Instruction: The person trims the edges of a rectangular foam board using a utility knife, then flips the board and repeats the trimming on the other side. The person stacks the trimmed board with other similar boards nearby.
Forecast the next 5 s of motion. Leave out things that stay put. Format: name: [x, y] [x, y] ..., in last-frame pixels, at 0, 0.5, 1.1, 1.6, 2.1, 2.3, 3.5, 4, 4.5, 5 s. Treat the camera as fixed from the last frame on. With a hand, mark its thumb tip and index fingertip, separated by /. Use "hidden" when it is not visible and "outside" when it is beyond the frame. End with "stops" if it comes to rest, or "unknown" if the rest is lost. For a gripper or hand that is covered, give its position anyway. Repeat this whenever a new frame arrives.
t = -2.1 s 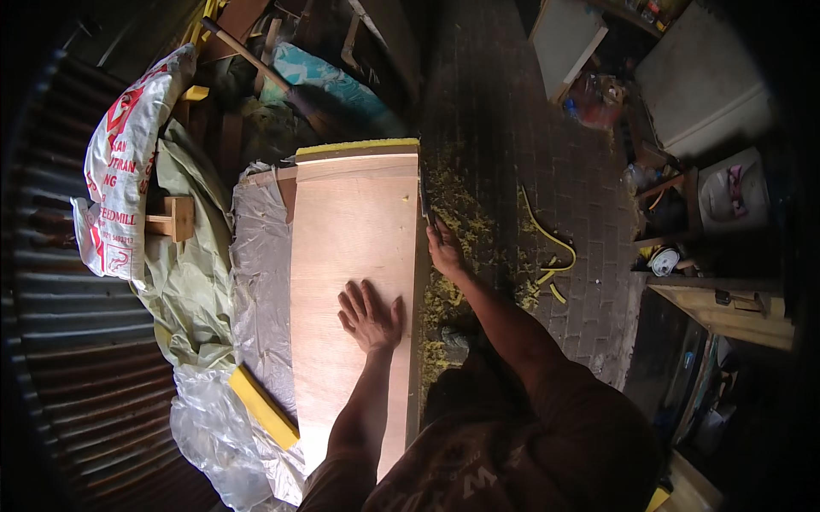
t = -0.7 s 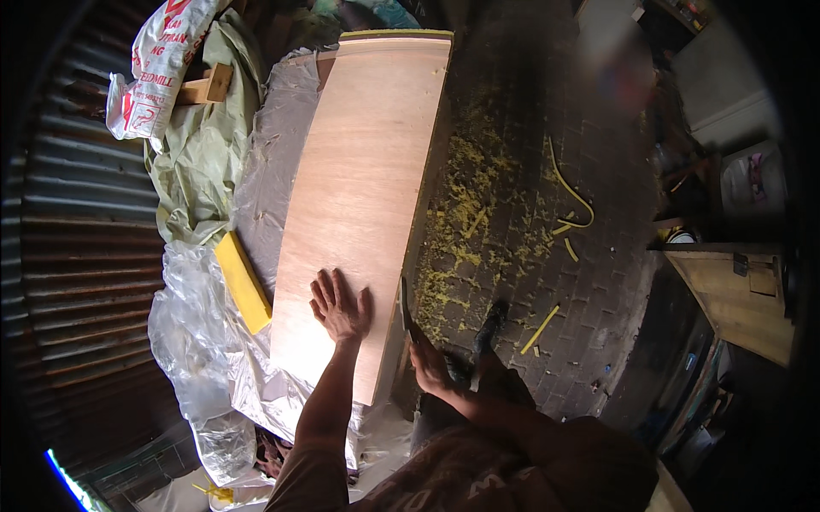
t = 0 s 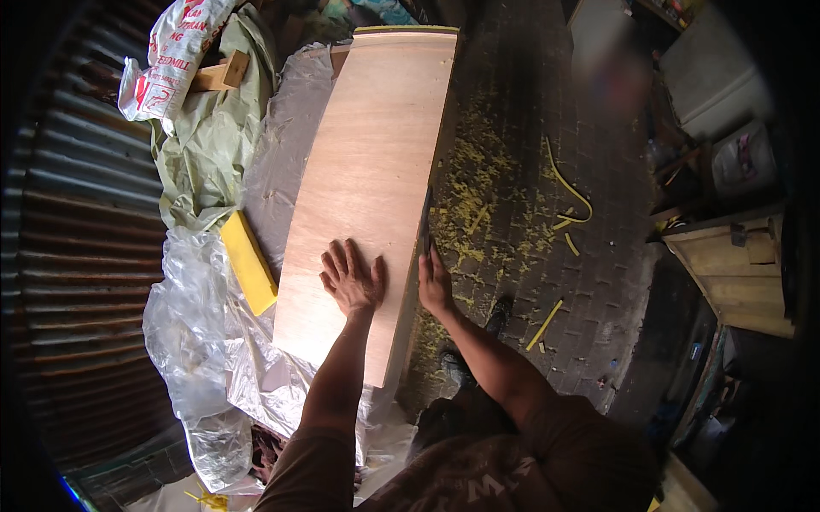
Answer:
broad knife with red label: [425, 233] [406, 322] [404, 405] [412, 377] [434, 264] [410, 283] [426, 267] [450, 290] [457, 237] [448, 231]
right hand: [422, 260]/[426, 242] [405, 349]/[407, 328] [414, 411]/[416, 391] [409, 414]/[414, 395] [429, 304]/[434, 283] [406, 310]/[413, 287] [440, 277]/[435, 261] [462, 318]/[457, 297] [470, 263]/[461, 249] [466, 247]/[460, 236]

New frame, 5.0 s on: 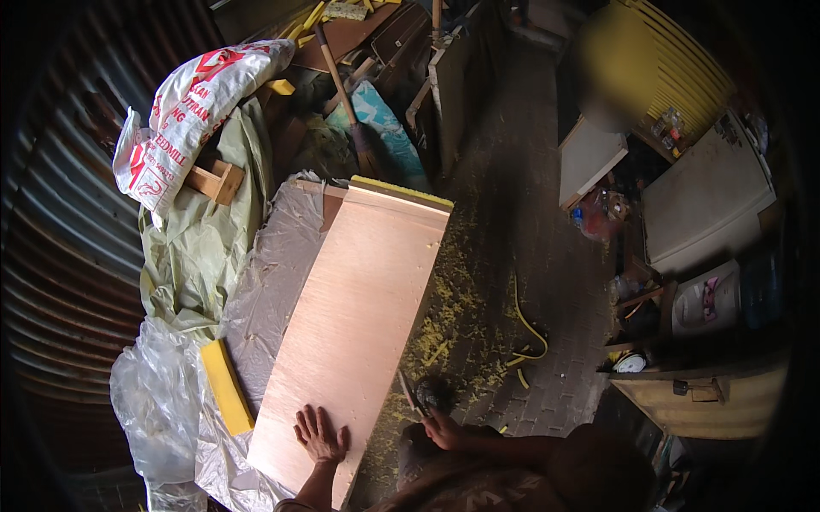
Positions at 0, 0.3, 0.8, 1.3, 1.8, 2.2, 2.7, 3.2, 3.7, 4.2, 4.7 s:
plywood board with yellow foam backing: [348, 339] [353, 328] [361, 291] [349, 193] [383, 301] [367, 316] [351, 306] stops
broad knife with red label: [411, 397] [469, 306] [468, 262] [379, 67] [276, 328] [425, 286] [460, 237] [441, 259] [436, 282] [440, 298] [477, 335]
left hand: [343, 431]/[317, 410] [315, 371]/[277, 361] [317, 298]/[293, 302] [403, 276]/[401, 270] [434, 332]/[443, 324] [418, 361]/[421, 356] [374, 315]/[347, 296] unknown
right hand: [425, 414]/[421, 402] [454, 326]/[451, 332] [439, 271]/[438, 276] [389, 103]/[405, 90] [307, 324]/[299, 307] [436, 311]/[442, 301] [463, 246]/[461, 245] [445, 277]/[441, 270] [444, 299]/[437, 292] [446, 316]/[439, 308] [483, 357]/[477, 353]

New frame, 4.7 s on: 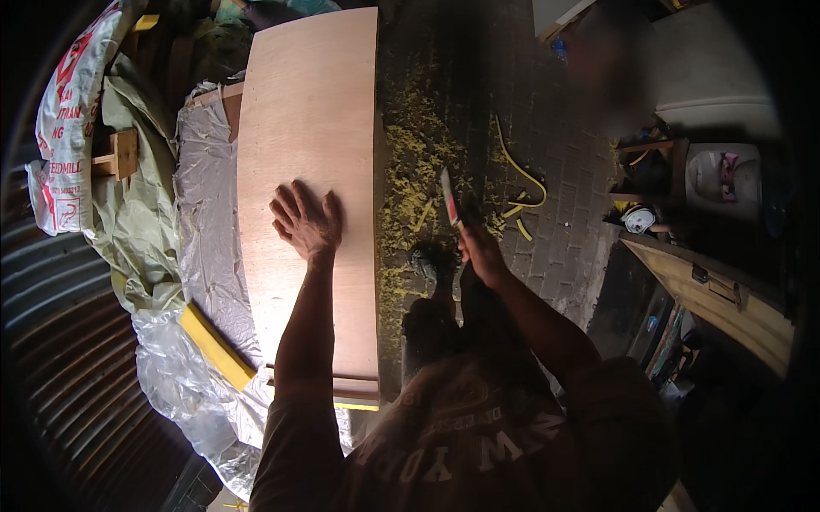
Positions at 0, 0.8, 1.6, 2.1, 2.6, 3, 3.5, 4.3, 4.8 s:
broad knife with red label: [451, 205] [389, 269] [390, 308] [397, 271] [396, 247] [396, 323] [389, 298] [380, 373] [394, 414]
left hand: [330, 199]/[293, 185] [341, 302]/[311, 285] [340, 297]/[313, 280] [339, 294]/[312, 276] [340, 284]/[314, 266] [338, 286]/[312, 268] unknown
right hand: [464, 232]/[456, 226] [401, 305]/[396, 281] [404, 328]/[397, 303] [406, 297]/[399, 278] [400, 279]/[398, 255] [405, 352]/[403, 328] [391, 341]/[391, 316] [386, 400]/[383, 379] [412, 430]/[409, 408]

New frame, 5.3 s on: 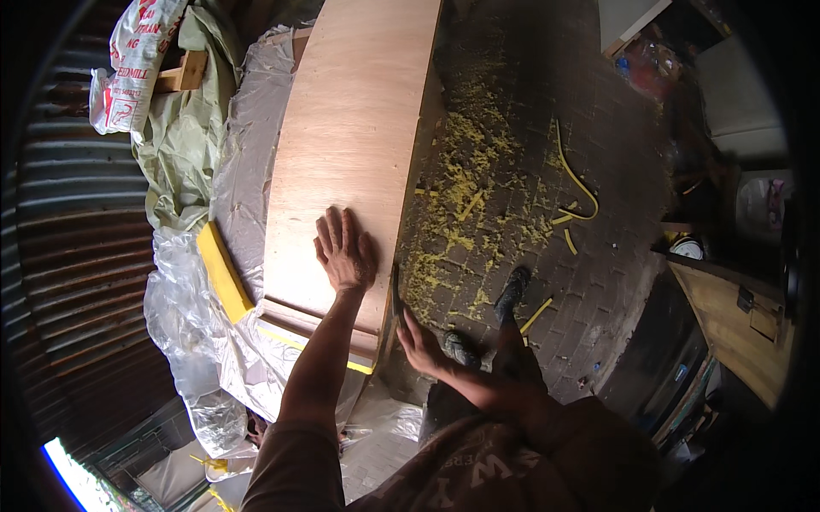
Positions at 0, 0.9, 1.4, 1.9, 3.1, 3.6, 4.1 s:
broad knife with red label: [397, 298] [424, 153] [600, 178] [465, 6] outside outside outside
left hand: [363, 234]/[343, 209] [367, 244]/[347, 216] [365, 242]/[344, 215] [363, 140]/[324, 136] [369, 58]/[331, 62] [374, 53]/[334, 58] [378, 56]/[336, 59]
right hand: [400, 330]/[405, 302] [422, 194]/[426, 174] [594, 190]/[587, 197] [467, 16]/[463, 20] outside/[446, 6] outside/[452, 4] outside

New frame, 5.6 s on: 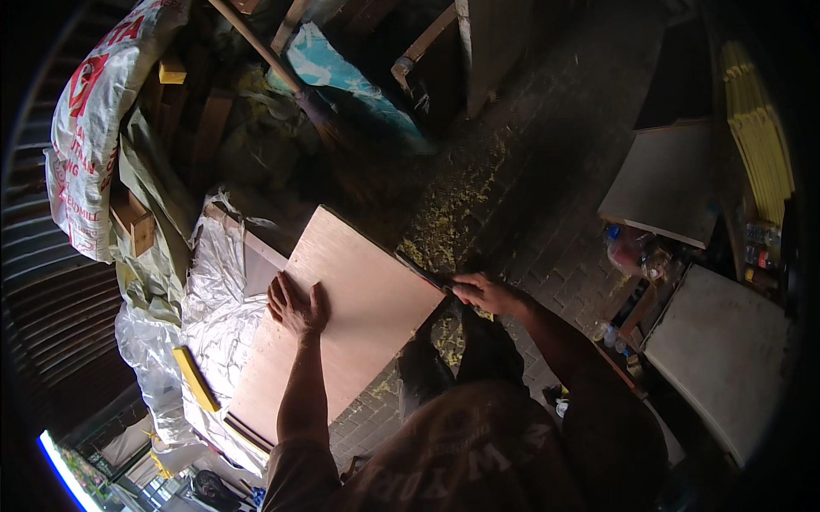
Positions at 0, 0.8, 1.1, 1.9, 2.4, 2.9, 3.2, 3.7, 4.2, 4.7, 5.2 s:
broad knife with red label: [425, 273] [405, 219] [435, 266] [331, 407] [340, 485] [397, 492] [346, 489] [303, 477] [306, 485] [289, 482] [295, 485]
yellow foam block: [196, 379] [196, 379] [196, 379] [196, 379] [196, 379] [202, 368] [189, 375] [266, 455] [321, 471] [258, 464] [245, 464]
left hand: [318, 287]/[278, 274] [326, 288]/[285, 277] [325, 282]/[286, 271] [361, 414]/[374, 393] [351, 468]/[354, 463] [407, 479]/[410, 477] [361, 479]/[363, 476] [323, 470]/[326, 467] [324, 478]/[327, 476] [306, 475]/[310, 472] [312, 476]/[316, 475]
right hand: [463, 289]/[463, 295] [435, 228]/[435, 234] [456, 264]/[453, 263] [362, 422]/[335, 405] [276, 422]/[269, 413] [205, 362]/[211, 343] [192, 362]/[191, 351] [282, 404]/[278, 409] [348, 432]/[354, 437] [280, 432]/[285, 429] [266, 444]/[258, 432]

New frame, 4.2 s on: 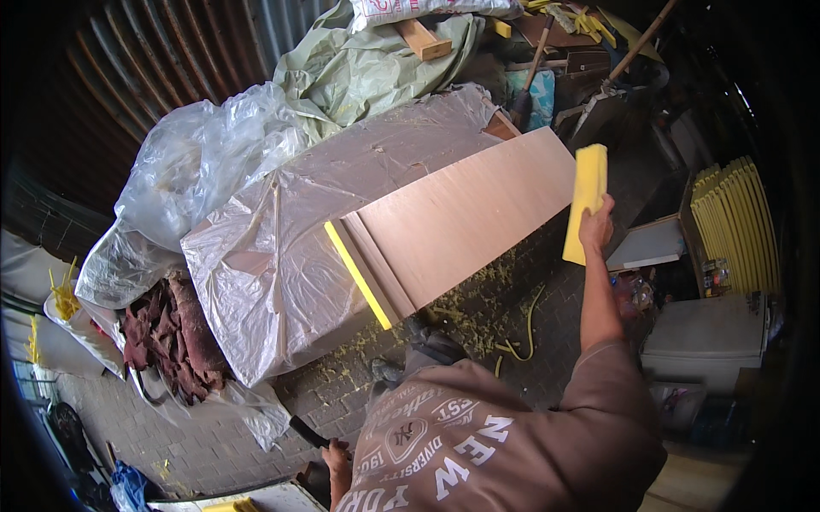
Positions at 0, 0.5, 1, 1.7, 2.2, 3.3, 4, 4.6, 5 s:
broad knife with red label: [310, 434] [295, 413] [298, 424] [330, 311] [342, 292] [424, 127] stops
yellow foam block: [586, 205] [541, 176] [402, 246] [416, 232] [529, 181] [626, 148] [500, 110] [397, 318] [366, 148]
left hand: [331, 437]/[333, 438] [317, 418]/[320, 418] [321, 425]/[325, 427] [335, 330]/[338, 335] [336, 320]/[326, 330] [366, 297]/[330, 303] [365, 313]/[362, 311] [376, 329]/[374, 327] [387, 291]/[365, 297]
right hand: [575, 212]/[591, 202] [533, 187]/[552, 176] [448, 235]/[457, 211] [420, 231]/[417, 216] [563, 177]/[567, 174] [620, 155]/[626, 155] [489, 128]/[497, 118] [405, 293]/[392, 299] [377, 143]/[377, 145]

